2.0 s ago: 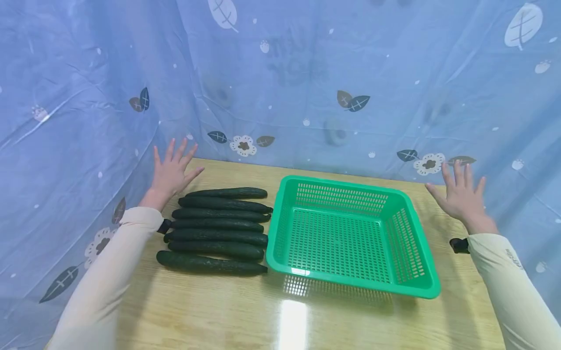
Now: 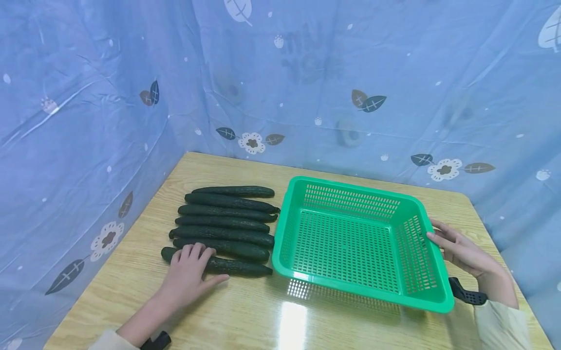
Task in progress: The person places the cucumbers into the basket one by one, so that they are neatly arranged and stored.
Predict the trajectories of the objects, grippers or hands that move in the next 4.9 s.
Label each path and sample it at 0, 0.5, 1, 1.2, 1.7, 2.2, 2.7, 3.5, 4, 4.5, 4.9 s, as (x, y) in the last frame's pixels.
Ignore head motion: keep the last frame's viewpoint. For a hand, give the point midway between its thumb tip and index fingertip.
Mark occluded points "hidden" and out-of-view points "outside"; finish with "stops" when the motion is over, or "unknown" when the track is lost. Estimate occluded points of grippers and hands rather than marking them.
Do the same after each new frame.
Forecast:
dark green cucumber with pointed tip: (216, 265) (217, 264) (216, 265) (216, 265) (210, 255) (208, 241) (211, 225) (245, 210) (268, 209) (292, 204) (311, 204)
left hand: (222, 266) (224, 267) (222, 267) (221, 266) (216, 257) (216, 243) (220, 228) (252, 214) (276, 210) (300, 208) (323, 205)

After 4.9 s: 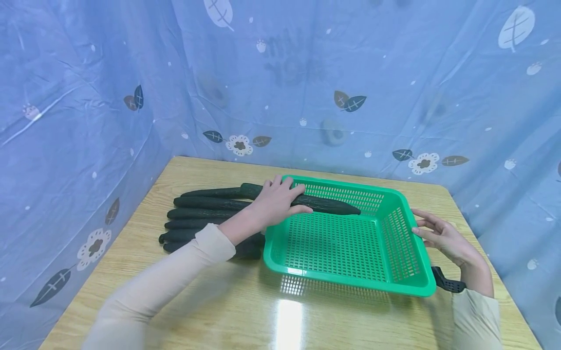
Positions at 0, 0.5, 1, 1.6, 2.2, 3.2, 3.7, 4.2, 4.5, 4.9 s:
dark green cucumber with pointed tip: (300, 201) (321, 200) (338, 200) (344, 206) (341, 212) (337, 218) stops
left hand: (311, 202) (331, 200) (350, 199) (358, 203) (353, 212) (351, 215) (352, 206) (341, 205) (329, 209) (315, 211)

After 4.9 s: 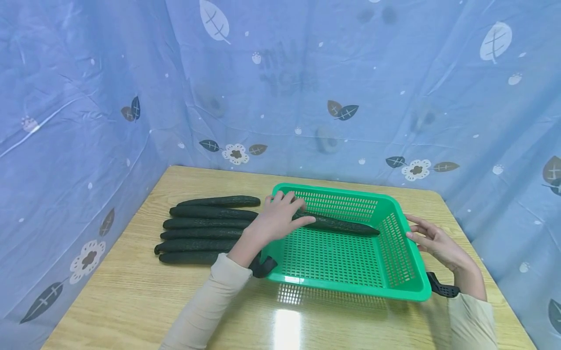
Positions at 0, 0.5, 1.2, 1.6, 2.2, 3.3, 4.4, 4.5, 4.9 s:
thick dark green cucumber: (207, 258) (207, 258) (207, 258) (207, 258) (209, 259) (202, 261) (215, 218) (220, 216) (235, 212)
left hand: (311, 217) (288, 225) (255, 238) (236, 250) (223, 261) (217, 258) (231, 218) (236, 216) (251, 213)

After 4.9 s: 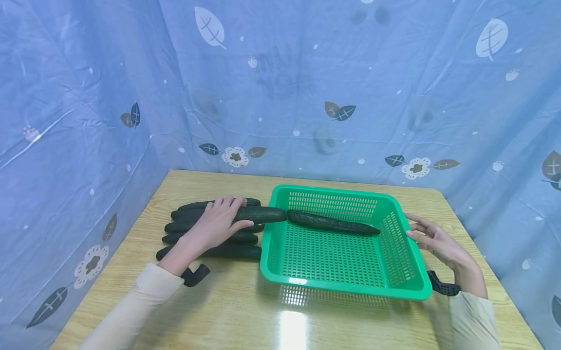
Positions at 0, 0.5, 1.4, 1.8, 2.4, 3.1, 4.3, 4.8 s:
thick dark green cucumber: (232, 215) (252, 210) (300, 202) (318, 205) (334, 217) (334, 226) (330, 234) (330, 241)
left hand: (250, 215) (271, 212) (317, 207) (335, 208) (353, 216) (353, 224) (348, 230) (347, 231)

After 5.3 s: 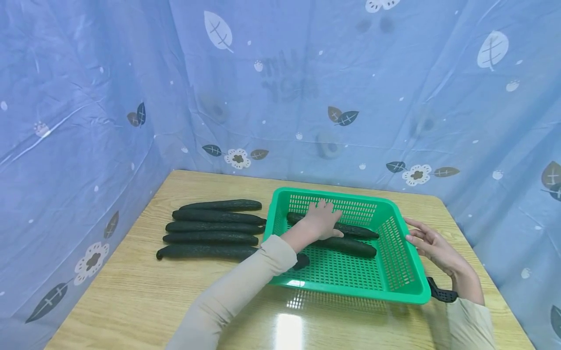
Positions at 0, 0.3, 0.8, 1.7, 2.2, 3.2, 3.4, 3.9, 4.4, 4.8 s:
left hand: (345, 227) (341, 227) (330, 228) (300, 231) (271, 226) (240, 252) (240, 254) (238, 256) (238, 259) (231, 253)

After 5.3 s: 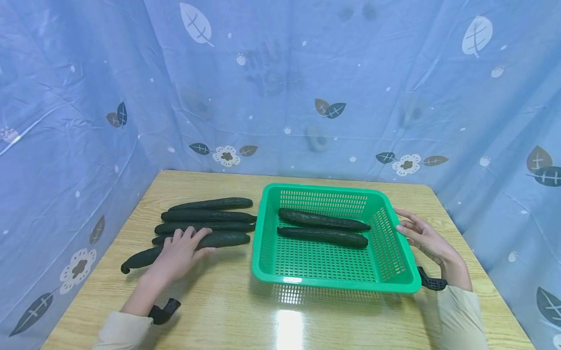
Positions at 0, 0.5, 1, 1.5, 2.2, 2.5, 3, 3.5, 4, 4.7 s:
long dark green cucumber with curled tip: (184, 248) (184, 240) (195, 229) (212, 223) (247, 216) (267, 215) (290, 215) (319, 220) (331, 229) (325, 237)
left hand: (214, 242) (215, 235) (225, 224) (242, 218) (279, 216) (293, 217) (322, 217) (348, 224) (360, 232) (351, 245)

